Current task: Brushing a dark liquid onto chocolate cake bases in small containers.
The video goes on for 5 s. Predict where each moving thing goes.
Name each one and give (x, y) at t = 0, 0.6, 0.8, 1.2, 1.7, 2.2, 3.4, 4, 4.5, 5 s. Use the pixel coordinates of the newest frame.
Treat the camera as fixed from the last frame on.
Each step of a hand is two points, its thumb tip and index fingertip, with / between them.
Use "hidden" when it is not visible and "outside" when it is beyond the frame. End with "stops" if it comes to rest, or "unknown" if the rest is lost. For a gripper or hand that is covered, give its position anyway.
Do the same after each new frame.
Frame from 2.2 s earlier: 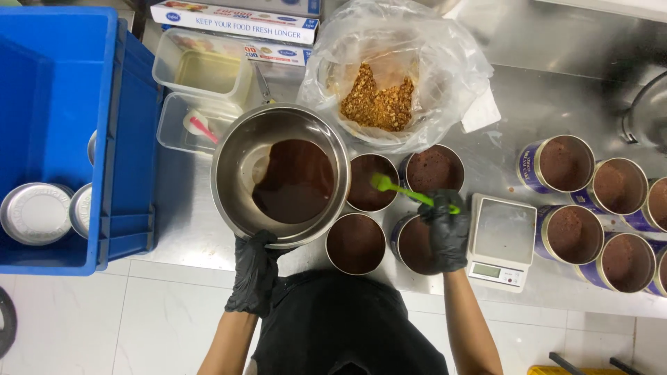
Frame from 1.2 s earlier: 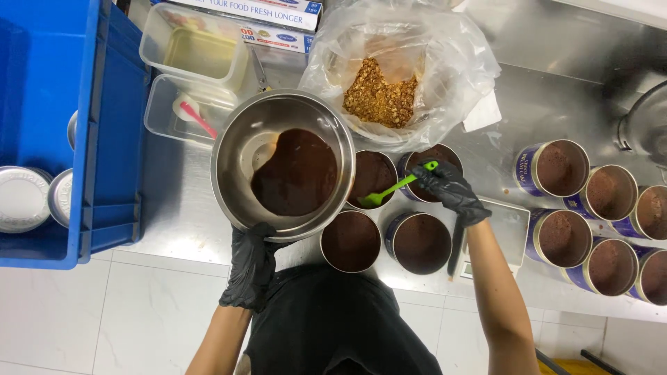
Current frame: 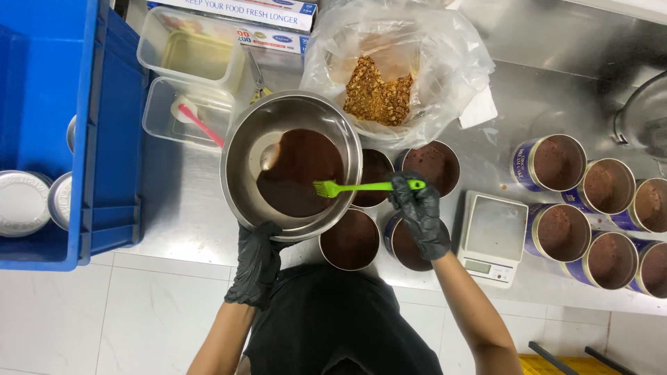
stainless steel mixing bowl: (291, 166) (281, 165) (276, 166) (274, 168) (269, 166) (267, 166) (265, 165) (252, 164) stops
green silicone pastry brush: (369, 186) (420, 168) (394, 165) (380, 175) (383, 174) (388, 175) (390, 187) (371, 181) (378, 172) (371, 187)
left hand: (272, 226)/(265, 204) (266, 227)/(258, 205) (262, 227)/(257, 209) (259, 228)/(253, 212) (258, 231)/(250, 211) (256, 231)/(247, 211) (254, 226)/(252, 218) (244, 228)/(238, 217) stops
right hand: (397, 181)/(393, 176) (445, 155)/(441, 153) (385, 157)/(392, 165) (375, 155)/(387, 162) (388, 159)/(392, 158) (410, 175)/(406, 171) (430, 188)/(418, 185) (387, 184)/(386, 180) (394, 174)/(391, 173) (389, 185)/(388, 181)

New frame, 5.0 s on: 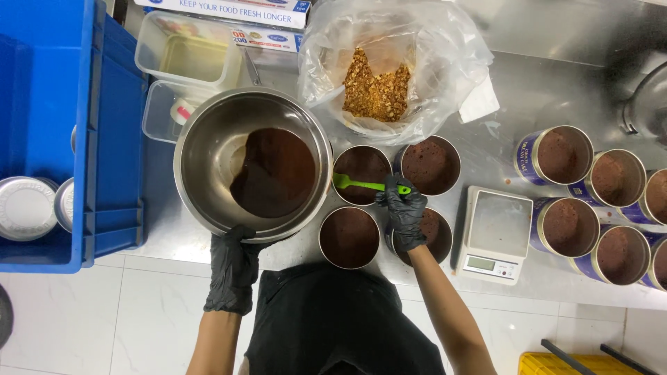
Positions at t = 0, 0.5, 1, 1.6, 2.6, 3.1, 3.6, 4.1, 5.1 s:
stainless steel mixing bowl: (253, 166) (254, 167) (269, 169) (261, 167) (213, 148) (238, 128) (230, 110) (222, 113) (224, 116)
green silicone pastry brush: (371, 185) (386, 193) (356, 191) (392, 193) (397, 187) (286, 173) (346, 185) (336, 170) (333, 178)
left hand: (247, 228)/(243, 217) (246, 230)/(241, 217) (254, 229)/(249, 214) (253, 231)/(243, 213) (195, 214)/(189, 196) (201, 183)/(188, 151) (204, 172)/(188, 135) (201, 177)/(191, 160) (200, 178)/(188, 146)
right hand: (389, 183)/(388, 179) (404, 192)/(404, 186) (386, 188)/(379, 184) (413, 191)/(410, 187) (420, 195)/(409, 194) (315, 184)/(307, 177) (380, 200)/(367, 194) (347, 179)/(345, 173) (361, 193)/(350, 185)

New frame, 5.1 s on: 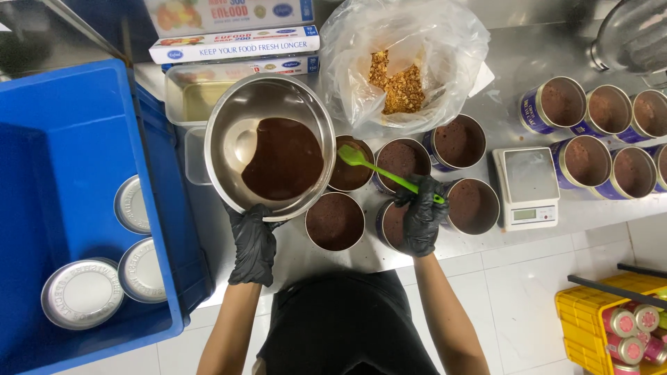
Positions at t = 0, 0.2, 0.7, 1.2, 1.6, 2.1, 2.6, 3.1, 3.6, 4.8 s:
stainless steel mixing bowl: (270, 147) (277, 144) (265, 139) (257, 148) (257, 151) (254, 151) (268, 147) (250, 146) (245, 151) (258, 149)
green silicone pastry brush: (391, 176) (350, 179) (382, 178) (377, 187) (364, 178) (364, 171) (343, 178) (376, 174) (362, 166) (350, 181)
left hand: (264, 211)/(243, 185) (268, 208)/(247, 183) (260, 204)/(244, 187) (253, 207)/(252, 202) (263, 218)/(266, 218) (248, 211)/(251, 210) (257, 210)/(255, 203) (249, 208)/(249, 206) (246, 215)/(244, 211) (253, 214)/(254, 214)
right hand: (423, 182)/(408, 177) (382, 183)/(373, 179) (417, 185)/(402, 182) (396, 188)/(388, 186) (381, 180)/(375, 177) (381, 170)/(376, 166) (369, 179)/(360, 175) (411, 177)/(394, 175) (380, 165)/(374, 163) (391, 184)/(376, 182)

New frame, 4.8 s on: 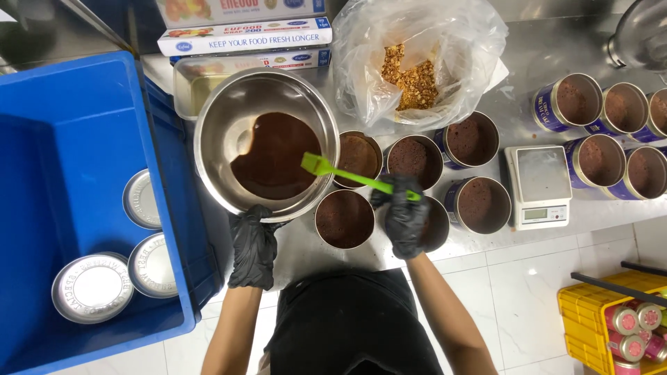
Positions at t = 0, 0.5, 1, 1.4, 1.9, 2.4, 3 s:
stainless steel mixing bowl: (267, 145) (272, 145) (249, 149) (251, 149) (254, 151) (272, 148) (269, 148)
green silicone pastry brush: (361, 179) (398, 166) (371, 165) (375, 162) (382, 182) (352, 185) (402, 173)
left hand: (261, 210)/(262, 210) (264, 204)/(263, 197) (247, 211)/(243, 206) (245, 213)/(250, 212) (252, 214)/(250, 208) (260, 211)/(262, 211) (260, 212)/(262, 210)
right hand: (403, 183)/(387, 181) (443, 169)/(428, 167) (392, 167)/(384, 164) (391, 169)/(389, 163) (393, 181)/(388, 180) (383, 187)/(372, 188) (439, 169)/(424, 171)

